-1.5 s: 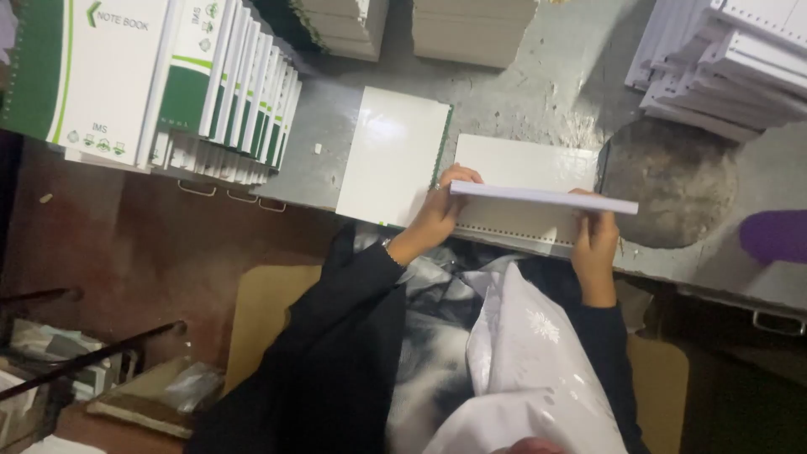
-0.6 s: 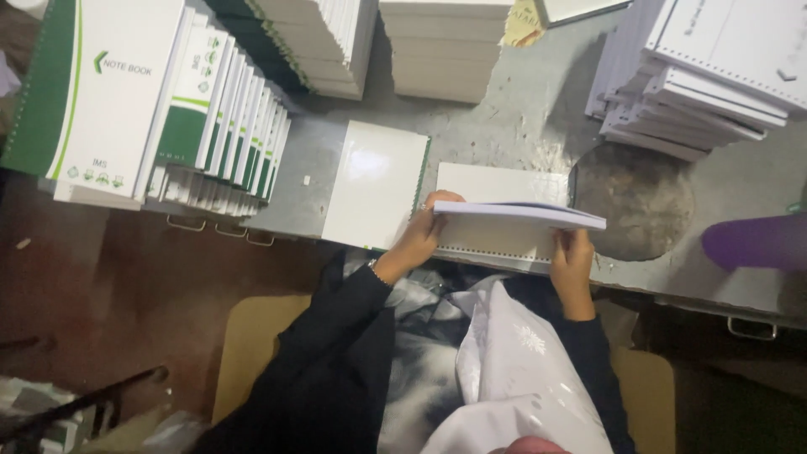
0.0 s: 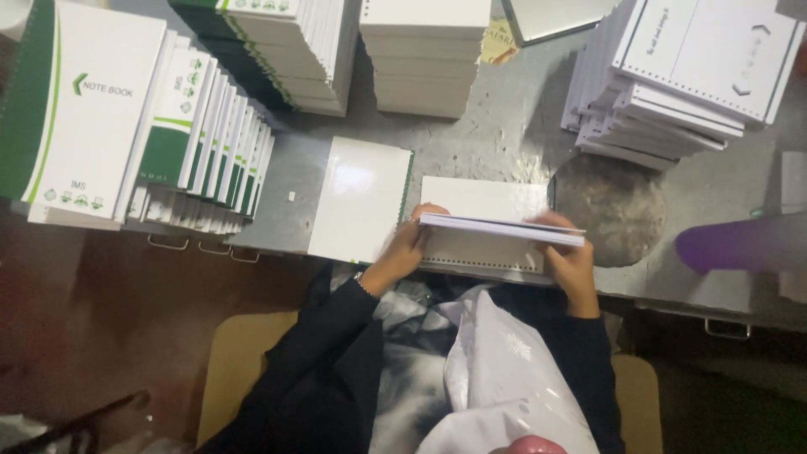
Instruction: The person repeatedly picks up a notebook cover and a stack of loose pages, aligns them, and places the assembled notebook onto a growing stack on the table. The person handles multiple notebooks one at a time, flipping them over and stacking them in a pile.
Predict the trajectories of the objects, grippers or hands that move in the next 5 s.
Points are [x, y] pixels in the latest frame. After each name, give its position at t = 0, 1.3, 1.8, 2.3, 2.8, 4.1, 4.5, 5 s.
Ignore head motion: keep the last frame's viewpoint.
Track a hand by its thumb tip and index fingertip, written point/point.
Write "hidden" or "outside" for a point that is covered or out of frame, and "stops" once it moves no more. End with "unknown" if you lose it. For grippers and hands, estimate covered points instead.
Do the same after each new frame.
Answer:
stack of punched printed pages: [499, 235] [487, 220] [490, 219] [489, 218] [487, 219] stops
left hand: [435, 224]/[446, 212] [441, 224]/[421, 208] [435, 221]/[424, 201] [429, 229]/[423, 209] [429, 233]/[419, 213] [432, 233]/[424, 220] [430, 234]/[424, 221] [398, 249]/[397, 225]
right hand: [531, 241]/[540, 216] [528, 246]/[545, 222] [533, 245]/[552, 225] [528, 247]/[546, 227] [532, 249]/[551, 227] [530, 252]/[549, 229] [528, 247]/[553, 224] [566, 171]/[552, 135]

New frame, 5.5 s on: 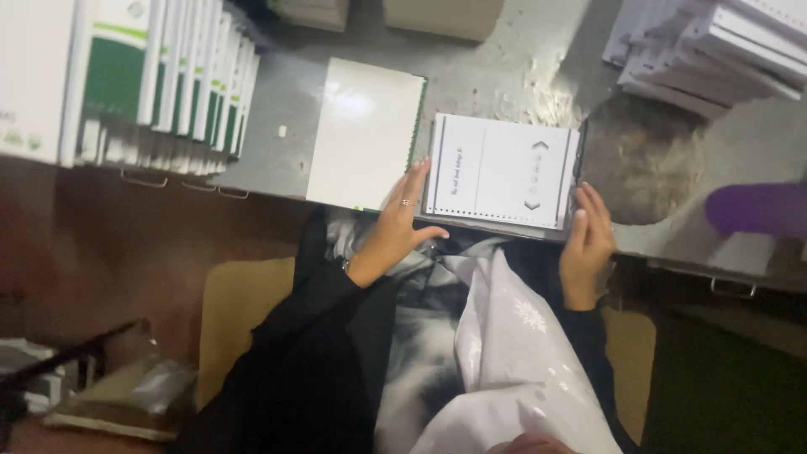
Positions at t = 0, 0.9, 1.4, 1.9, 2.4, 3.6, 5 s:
green and white notebook cover: [366, 136] [366, 136] [366, 136] [366, 136] [366, 136] [366, 141] [420, 247]
left hand: [449, 236]/[428, 162] [444, 217]/[429, 168] [443, 217]/[431, 169] [444, 219]/[431, 171] [440, 219]/[429, 173] [382, 240]/[365, 162] [384, 230]/[363, 223]
right hand: [585, 211]/[580, 188] [570, 212]/[567, 197] [573, 213]/[568, 199] [557, 222]/[571, 198] [544, 238]/[579, 194] [565, 250]/[592, 203] [474, 242]/[470, 221]

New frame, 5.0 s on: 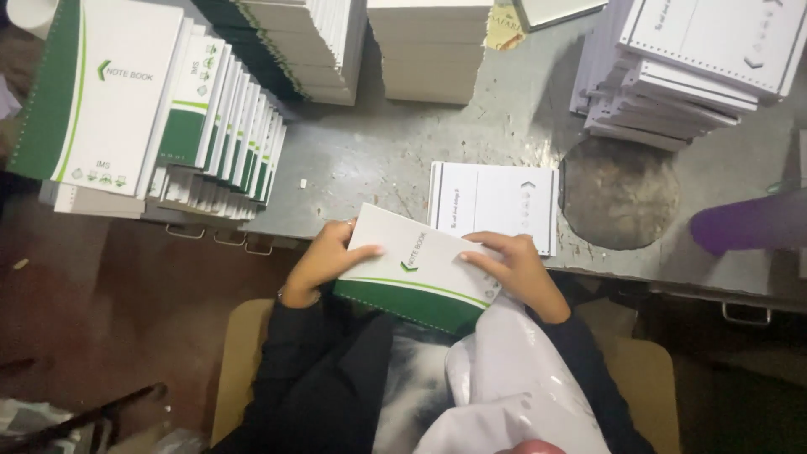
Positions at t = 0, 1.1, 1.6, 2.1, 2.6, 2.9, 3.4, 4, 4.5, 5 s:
green and white notebook cover: [419, 269] [496, 205] [496, 205] [495, 207] [495, 207] [495, 207] [495, 207] [495, 206] [496, 207] [504, 201]
left hand: [385, 251]/[367, 248] [441, 206]/[430, 184] [440, 205]/[431, 183] [439, 208]/[429, 186] [437, 207]/[429, 186] [435, 207]/[429, 186] [436, 207]/[429, 187] [436, 207]/[430, 187] [436, 206]/[430, 186] [433, 199]/[434, 175]
right hand: [464, 257]/[459, 239] [552, 238]/[563, 225] [547, 237]/[557, 223] [547, 237]/[556, 224] [548, 238]/[557, 223] [545, 236]/[556, 222] [547, 237]/[557, 222] [547, 238]/[557, 223] [549, 238]/[559, 223] [564, 236]/[570, 223]

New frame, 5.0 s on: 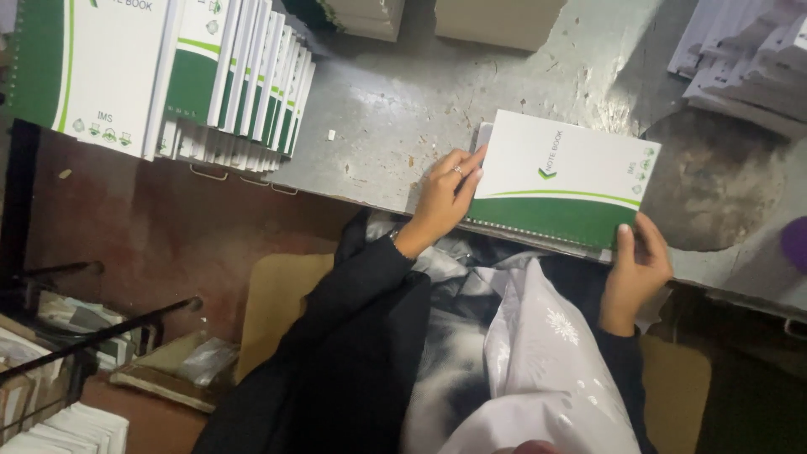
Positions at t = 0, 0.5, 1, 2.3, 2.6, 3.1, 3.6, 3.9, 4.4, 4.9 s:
green and white notebook cover: [561, 180] [572, 178] [564, 183] [637, 142] [628, 145] [562, 179] [547, 180] stops
left hand: [478, 172]/[483, 144] [484, 183]/[487, 144] [474, 185]/[477, 158] [472, 224]/[468, 194] [473, 224]/[468, 194] [467, 183]/[471, 170] stops
right hand: [626, 229]/[637, 216] [634, 228]/[651, 215] [634, 222]/[641, 212] [671, 209]/[668, 188] [667, 208]/[664, 188] [636, 222]/[640, 213] [619, 216]/[622, 200] stops

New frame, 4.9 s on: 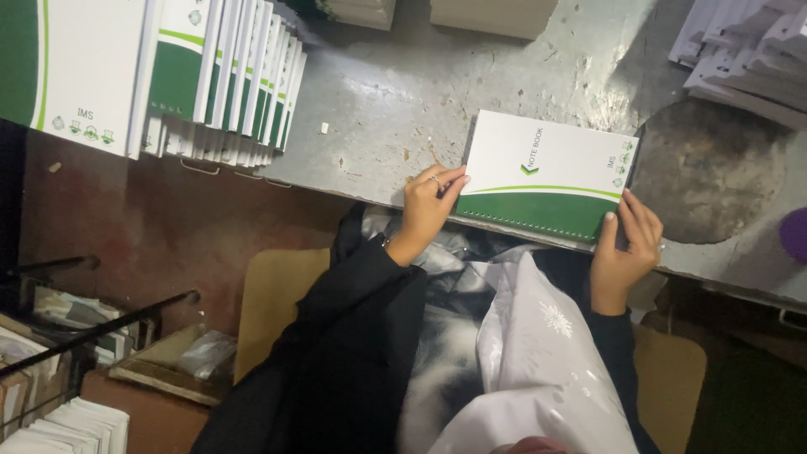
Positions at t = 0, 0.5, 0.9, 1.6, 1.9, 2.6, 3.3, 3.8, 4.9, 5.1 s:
green and white notebook cover: [546, 178] [546, 177] [547, 178] [541, 202] [543, 208] [551, 191] [184, 24] [67, 2] outside outside
left hand: [466, 179]/[466, 169] [471, 180]/[467, 170] [479, 189]/[463, 172] [472, 200]/[463, 185] [475, 201]/[466, 189] [453, 184]/[445, 155] outside outside outside outside
right hand: [615, 212]/[619, 196] [610, 212]/[621, 197] [605, 212]/[620, 202] [579, 256]/[598, 249] [589, 262]/[594, 259] [606, 245]/[612, 272] [347, 91]/[381, 118] [146, 51]/[189, 78] [140, 68]/[186, 87] [166, 90]/[188, 87]

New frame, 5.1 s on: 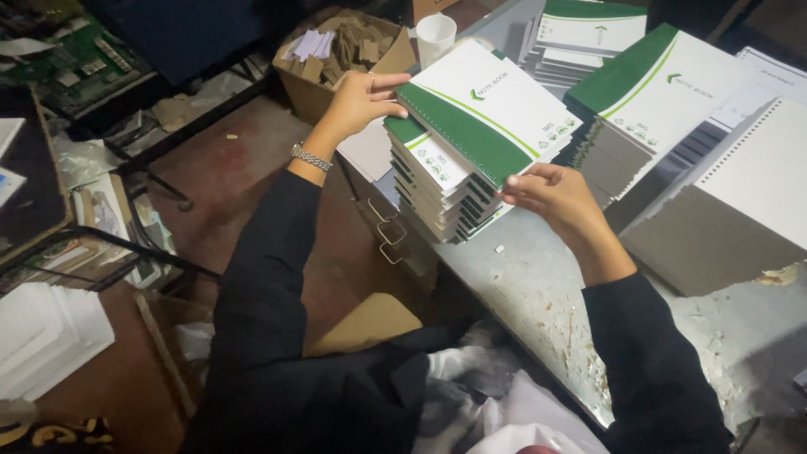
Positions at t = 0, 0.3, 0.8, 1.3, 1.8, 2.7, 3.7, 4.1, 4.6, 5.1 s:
green and white notebook cover: [658, 84] [658, 84] [658, 84] [658, 84] [658, 84] [558, 358] [567, 307] [563, 313] [584, 312] [584, 312]
plain white back cover: hidden hidden hidden hidden hidden hidden [745, 424] [705, 407] [700, 398] [700, 398]
left hand: [405, 116]/[410, 79] [404, 110]/[409, 79] [404, 109]/[404, 73] [383, 127]/[385, 113] [560, 274]/[570, 276] [541, 347]/[515, 345] [542, 355]/[536, 330] [534, 368]/[523, 331] [535, 364]/[536, 366] [572, 375]/[585, 365]
right hand: [506, 180]/[510, 185] [506, 182]/[511, 185] [506, 182]/[507, 170] [705, 184]/[714, 169] [648, 159]/[650, 146] [634, 284]/[642, 262] outside outside/[685, 449] outside outside

